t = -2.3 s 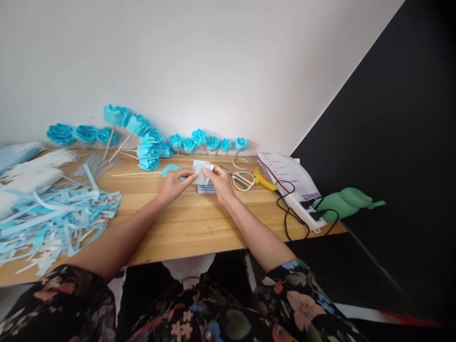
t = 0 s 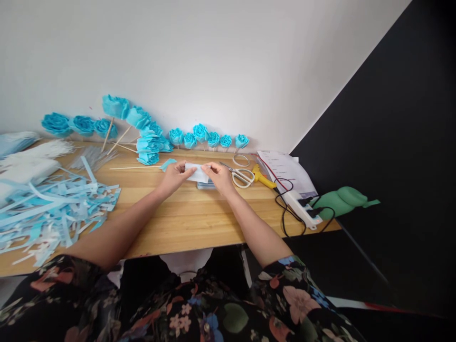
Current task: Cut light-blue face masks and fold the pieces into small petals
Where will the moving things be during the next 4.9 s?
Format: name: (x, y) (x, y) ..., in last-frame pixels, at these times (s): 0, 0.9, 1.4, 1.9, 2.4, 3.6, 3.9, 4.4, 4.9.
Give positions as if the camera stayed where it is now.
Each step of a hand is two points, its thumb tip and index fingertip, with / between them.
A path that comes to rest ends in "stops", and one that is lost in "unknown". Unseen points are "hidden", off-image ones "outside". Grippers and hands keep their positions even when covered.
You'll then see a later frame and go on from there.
folded pale-blue mask piece: (197, 173) (198, 172) (203, 166) (223, 155) (212, 165) (210, 168) (218, 162) (210, 176) (207, 175)
left hand: (199, 168)/(193, 172) (199, 168)/(196, 171) (202, 172)/(197, 177) (209, 191)/(214, 180) (210, 198)/(212, 188) (209, 201)/(212, 189) (209, 202)/(211, 189) (209, 198)/(209, 193) (210, 198)/(214, 191)
right hand: (202, 166)/(201, 170) (202, 166)/(202, 170) (213, 159)/(210, 162) (231, 149)/(228, 153) (217, 159)/(216, 162) (215, 166)/(213, 166) (220, 160)/(221, 158) (212, 175)/(211, 176) (209, 176)/(206, 168)

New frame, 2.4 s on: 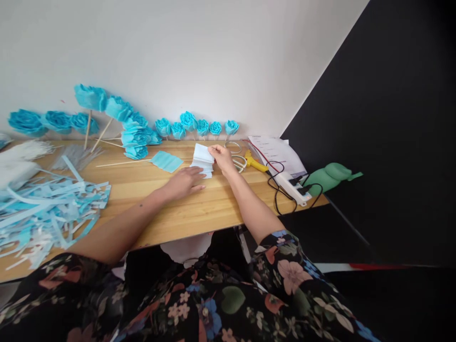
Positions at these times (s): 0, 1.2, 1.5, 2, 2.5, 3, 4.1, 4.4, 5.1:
folded pale-blue mask piece: (204, 154) (202, 157) (209, 150) (202, 165) (199, 164) hidden hidden hidden hidden
stack of folded mask pieces: (204, 170) (204, 170) (204, 170) (204, 170) (204, 170) (202, 167) (195, 164) (195, 164) (198, 161)
left hand: (204, 186)/(206, 176) (203, 190)/(206, 178) (204, 190)/(205, 178) (203, 186)/(203, 182) (204, 186)/(208, 179) (203, 184)/(203, 185) (193, 167)/(190, 164) (193, 168)/(190, 163) (195, 164)/(191, 161)
right hand: (207, 147)/(207, 151) (207, 155)/(205, 155) (211, 147)/(211, 146) (204, 164)/(204, 165) (201, 165)/(197, 157) (200, 166)/(194, 161) (196, 171)/(191, 155) (196, 173)/(189, 156) (198, 159)/(198, 158)

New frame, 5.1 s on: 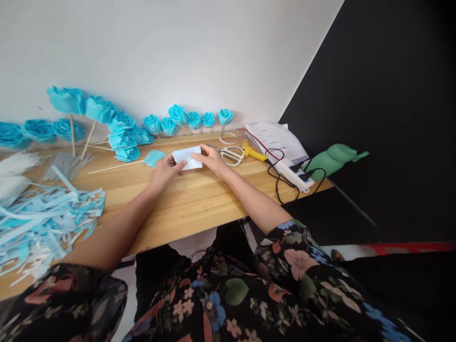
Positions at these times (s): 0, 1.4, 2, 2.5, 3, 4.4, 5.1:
stack of folded mask pieces: (187, 159) (188, 162) (190, 160) (186, 162) (186, 163) (188, 163) (198, 165)
left hand: (189, 161)/(185, 158) (188, 167)/(178, 145) (190, 162)/(188, 158) (185, 159)/(181, 161) (186, 159)/(183, 159) (190, 162)/(186, 161) (200, 182)/(201, 171)
right hand: (191, 155)/(192, 155) (191, 165)/(187, 155) (190, 162)/(191, 157) (189, 158)/(187, 152) (189, 159)/(187, 150) (194, 157)/(188, 145) (200, 161)/(192, 154)

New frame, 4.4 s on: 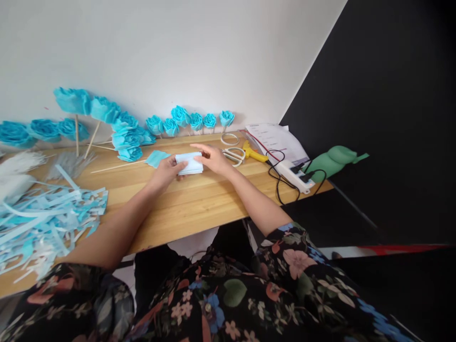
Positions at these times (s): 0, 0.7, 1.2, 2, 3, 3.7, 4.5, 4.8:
stack of folded mask pieces: (190, 163) (204, 166) (195, 165) stops
blue and white pleated mask piece: (157, 159) (157, 159) (157, 159) (157, 159) (162, 163) (170, 163) (173, 156) (180, 155)
left hand: (192, 163)/(188, 161) (201, 182)/(202, 171) (204, 187)/(204, 171) (205, 187)/(205, 177) (207, 187)/(208, 180) (177, 158)/(179, 154) (167, 151)/(168, 151) (176, 159)/(175, 155)
right hand: (196, 158)/(190, 146) (201, 161)/(194, 155) (199, 160)/(198, 163) (200, 161)/(199, 162) (173, 163)/(175, 166) (183, 166)/(178, 169) (188, 165)/(186, 169) (190, 157)/(192, 160)

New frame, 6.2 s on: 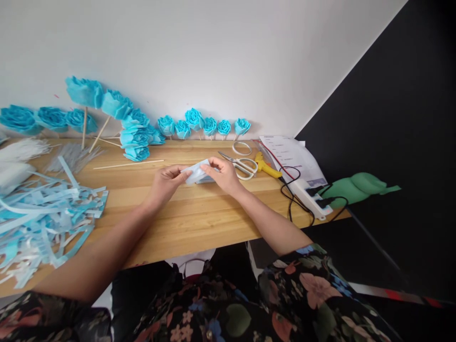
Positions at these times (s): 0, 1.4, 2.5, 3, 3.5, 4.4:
blue and white pleated mask piece: (196, 172) (190, 171) (192, 171) (195, 167) (193, 168) (192, 162)
left hand: (195, 171)/(193, 173) (189, 167)/(186, 173) (197, 174)/(194, 172) (194, 172)/(187, 179) (189, 167)/(182, 170) (195, 168)/(195, 166)
right hand: (201, 166)/(203, 170) (200, 174)/(194, 156) (200, 169)/(202, 171) stops

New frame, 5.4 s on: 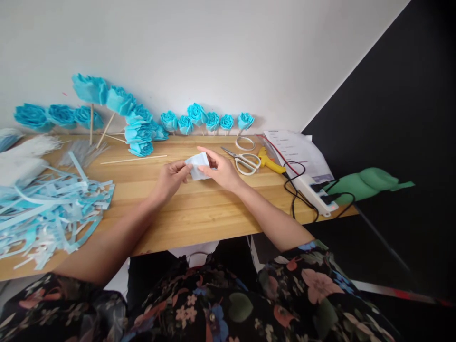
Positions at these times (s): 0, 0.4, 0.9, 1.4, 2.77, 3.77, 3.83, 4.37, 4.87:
blue and white pleated mask piece: (198, 165) (195, 164) (193, 168) (196, 166) (181, 157) stops
white-handled scissors: (241, 160) (241, 160) (241, 160) (241, 160) hidden (229, 194) (225, 200) (220, 197) (219, 195)
left hand: (195, 165)/(193, 174) (192, 163)/(194, 164) (198, 169)/(197, 164) (198, 169)/(198, 166) (185, 157)/(182, 152) (181, 155)/(181, 148) (181, 154)/(181, 147) (181, 156)/(183, 149) (184, 157)/(184, 152)
right hand: (199, 168)/(196, 149) (199, 167)/(196, 152) (200, 165)/(194, 154) (197, 169)/(197, 166) unknown

